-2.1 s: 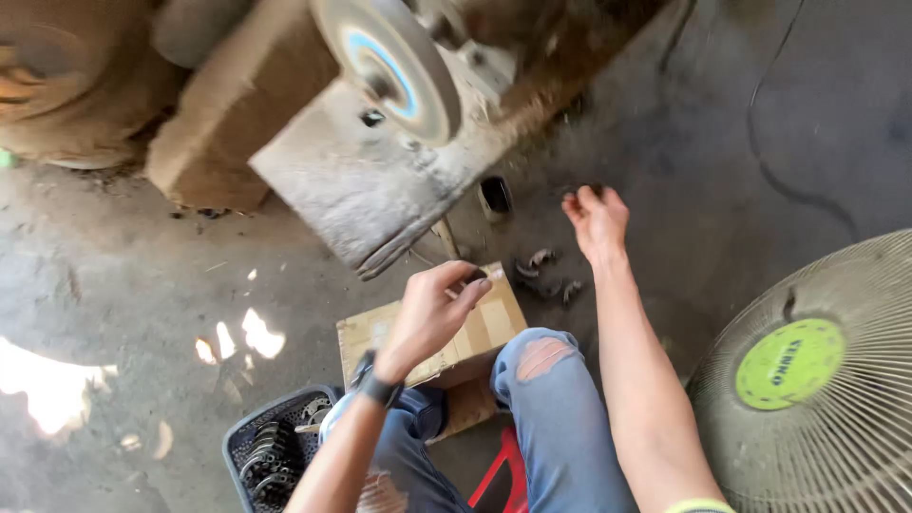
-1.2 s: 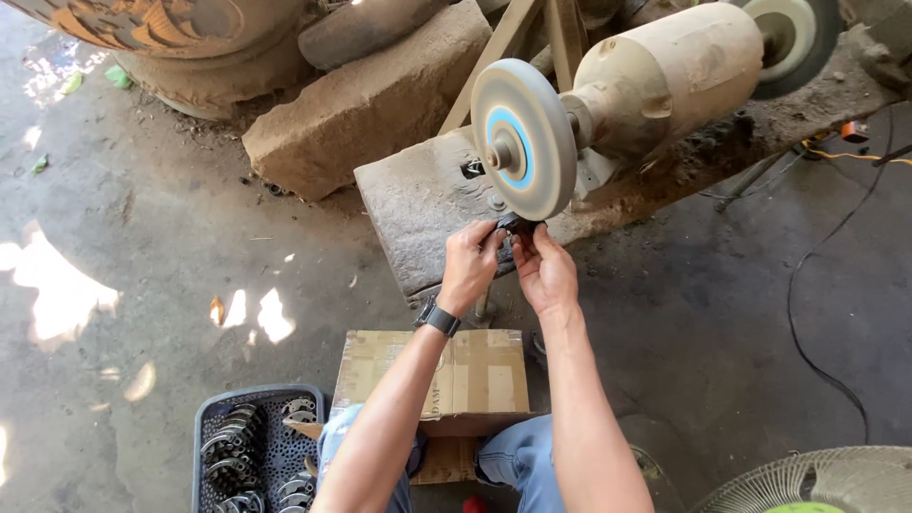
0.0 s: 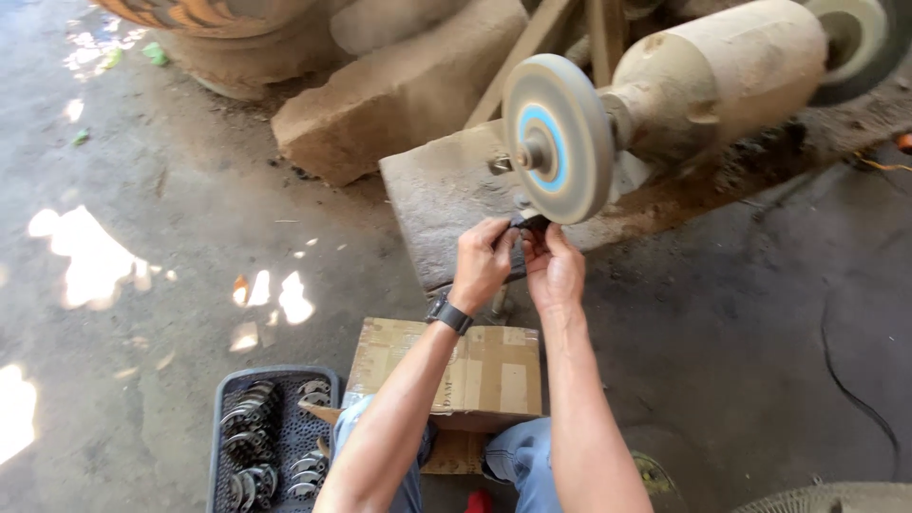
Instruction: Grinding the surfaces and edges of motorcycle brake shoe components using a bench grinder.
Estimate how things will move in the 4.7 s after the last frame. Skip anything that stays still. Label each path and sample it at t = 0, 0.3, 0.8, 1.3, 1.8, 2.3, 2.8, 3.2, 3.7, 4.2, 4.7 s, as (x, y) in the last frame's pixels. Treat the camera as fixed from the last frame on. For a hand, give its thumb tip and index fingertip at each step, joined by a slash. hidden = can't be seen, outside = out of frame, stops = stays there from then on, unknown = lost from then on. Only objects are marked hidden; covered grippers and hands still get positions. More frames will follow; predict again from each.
curved brake shoe with tan lining: (529, 224) (536, 226) (528, 220) (520, 233) (513, 229) (498, 223) (519, 222) (524, 225) (525, 230) (518, 231) (505, 223)
left hand: (514, 231)/(512, 223) (515, 236)/(515, 229) (508, 241)/(508, 234) (506, 250)/(503, 243) (497, 235)/(495, 227) (475, 239)/(474, 228) (502, 234)/(499, 226) (507, 233)/(506, 222) (507, 230)/(506, 221) (501, 231)/(499, 223) (485, 236)/(481, 226)
right hand: (558, 222)/(543, 216) (561, 221)/(553, 213) (557, 214)/(546, 210) (550, 227)/(541, 223) (539, 225)/(524, 219) (516, 227)/(504, 223) (544, 226)/(531, 220) (551, 228)/(537, 223) (546, 233)/(533, 227) (539, 233)/(527, 228) (524, 230)/(513, 224)

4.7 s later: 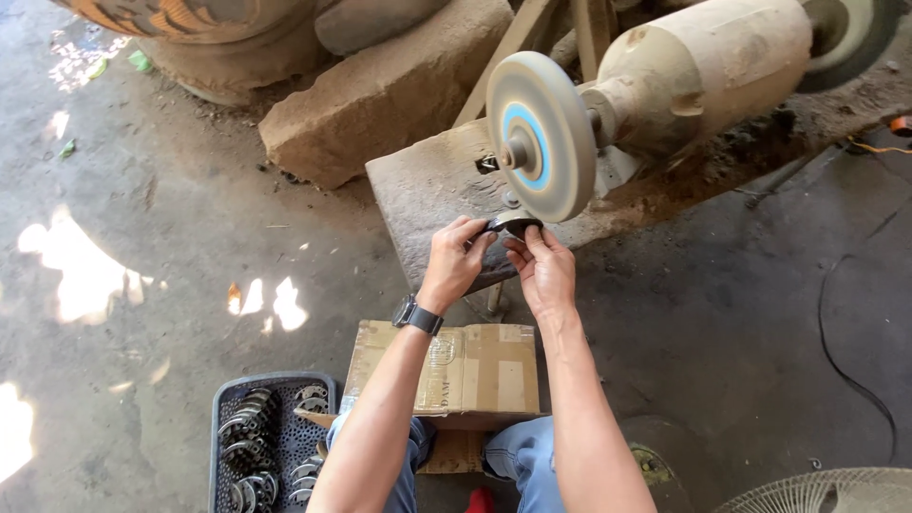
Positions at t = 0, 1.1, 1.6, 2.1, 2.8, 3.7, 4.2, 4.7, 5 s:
curved brake shoe with tan lining: (513, 221) (509, 219) (506, 214) (507, 218) (506, 217) (504, 220) (503, 227) (524, 225) (549, 225)
left hand: (492, 235)/(488, 224) (492, 240)/(489, 236) (488, 237)/(483, 230) (489, 240)/(486, 235) (493, 235)/(488, 226) (489, 237)/(486, 228) (489, 237)/(486, 225) (501, 234)/(496, 225) (530, 227)/(527, 221)
right hand: (532, 227)/(521, 221) (531, 220)/(521, 216) (529, 216)/(518, 210) (526, 221)/(517, 215) (532, 218)/(523, 209) (528, 222)/(518, 214) (528, 226)/(516, 219) (545, 226)/(535, 221) (576, 225)/(563, 220)

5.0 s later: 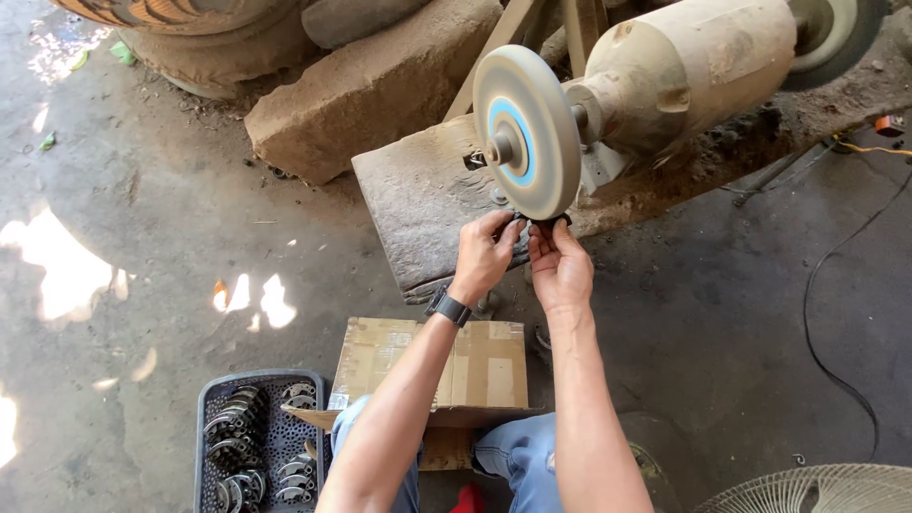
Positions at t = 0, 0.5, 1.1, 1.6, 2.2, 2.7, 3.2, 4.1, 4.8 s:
curved brake shoe with tan lining: (539, 219) (539, 219) (533, 218) (531, 220) (521, 216) (509, 216) (535, 214) (442, 249) (307, 359)
short dark metal rod: hidden hidden hidden hidden hidden hidden hidden (427, 279) (307, 391)
left hand: (520, 222)/(516, 215) (519, 221)/(517, 213) (512, 226)/(509, 218) (507, 232)/(507, 219) (504, 225)/(504, 227) (490, 244)/(489, 241) (506, 223)/(517, 205) (436, 288)/(437, 268) (320, 402)/(322, 373)
right hand: (565, 219)/(552, 214) (565, 217)/(551, 212) (557, 219)/(542, 214) (554, 224)/(540, 218) (547, 216)/(534, 214) (527, 214)/(514, 213) (554, 219)/(545, 214) (459, 228)/(446, 231) (313, 338)/(308, 342)

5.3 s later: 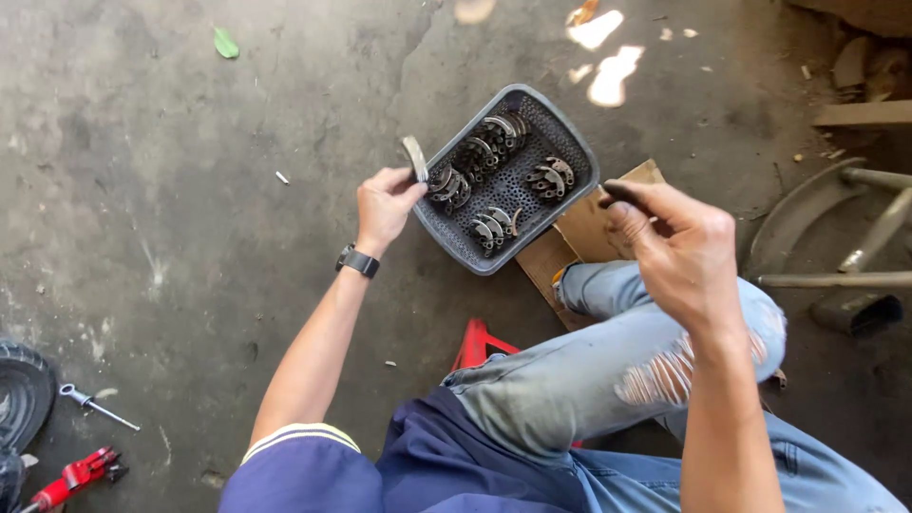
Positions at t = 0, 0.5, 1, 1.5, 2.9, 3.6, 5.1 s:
curved brake shoe with tan lining: (415, 158) (436, 188) (441, 190) (444, 187) hidden hidden hidden
short dark metal rod: (623, 194) (587, 207) (587, 216) (597, 220) outside (837, 498) hidden
left hand: (422, 187)/(415, 170) (450, 220)/(451, 219) (449, 219)/(450, 217) (450, 215)/(448, 212) outside (820, 508)/(836, 499) (910, 402)/(911, 397)
right hand: (614, 207)/(615, 182) (582, 222)/(582, 199) (584, 231)/(587, 208) (594, 236)/(596, 214) (720, 475)/(702, 466) (730, 397)/(721, 410) outside

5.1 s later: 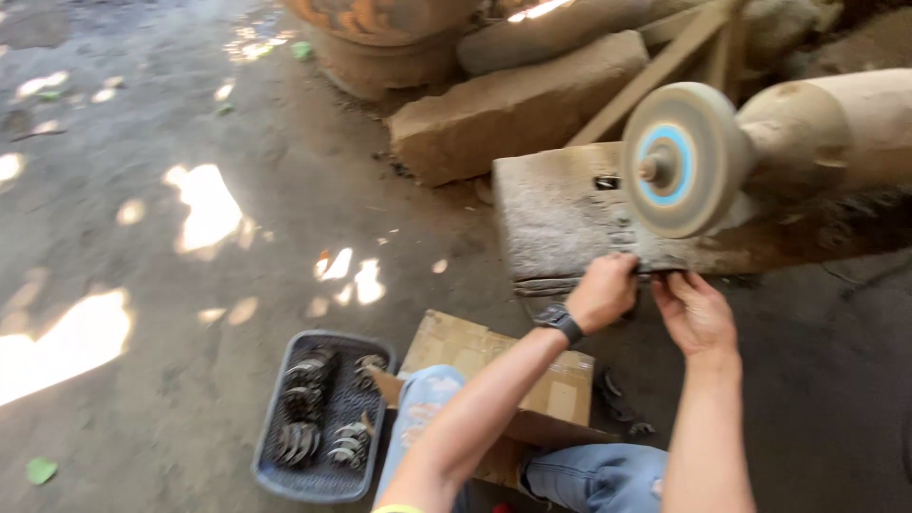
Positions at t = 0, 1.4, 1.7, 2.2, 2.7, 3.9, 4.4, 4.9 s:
curved brake shoe with shiny metal face: (658, 269) (662, 228) (664, 223) (647, 219) (638, 217) (662, 223) stops
left hand: (633, 276)/(632, 273) (607, 251)/(605, 241) (609, 251)/(607, 241) (601, 254)/(597, 245) (590, 252)/(588, 245) (598, 259)/(596, 251) (612, 256)/(609, 244) (610, 253)/(609, 243)
right hand: (676, 274)/(674, 261) (638, 260)/(635, 251) (640, 261)/(636, 249) (634, 254)/(631, 244) (623, 251)/(621, 243) (631, 253)/(628, 243) (644, 257)/(641, 247) (642, 256)/(638, 247)

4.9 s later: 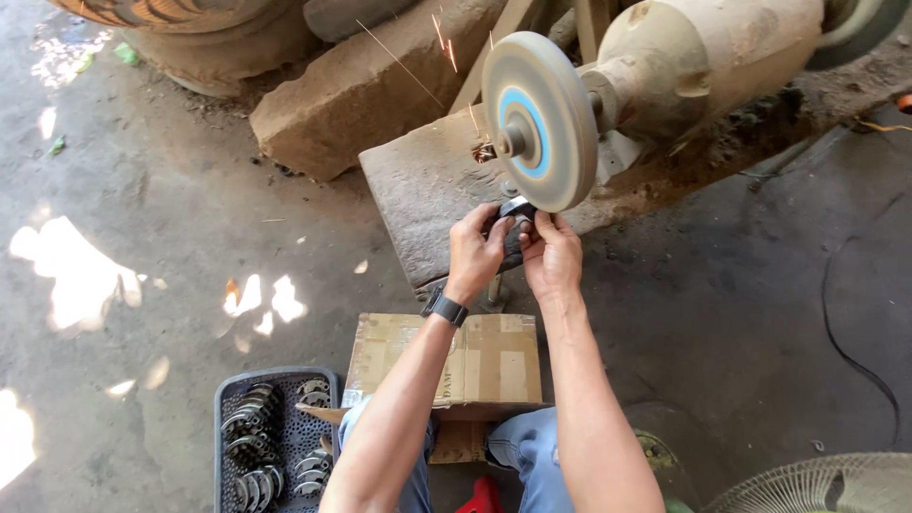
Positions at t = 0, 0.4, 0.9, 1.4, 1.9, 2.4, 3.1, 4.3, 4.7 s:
curved brake shoe with shiny metal face: (517, 208) (519, 206) (500, 206) (509, 217) (522, 214) (504, 208) (501, 211) (487, 206) (493, 203)
left hand: (507, 218)/(504, 207) (510, 216)/(506, 204) (485, 222)/(480, 212) (504, 224)/(496, 213) (517, 218)/(513, 210) (494, 226)/(490, 214) (482, 231)/(478, 217) (469, 227)/(465, 213) (478, 226)/(473, 214)
right hand: (543, 208)/(537, 199) (545, 204)/(538, 194) (524, 210)/(518, 202) (541, 213)/(534, 203) (554, 210)/(549, 198) (525, 205)/(518, 199) (514, 214)/(510, 207) (502, 211)/(496, 203) (508, 207)/(503, 202)

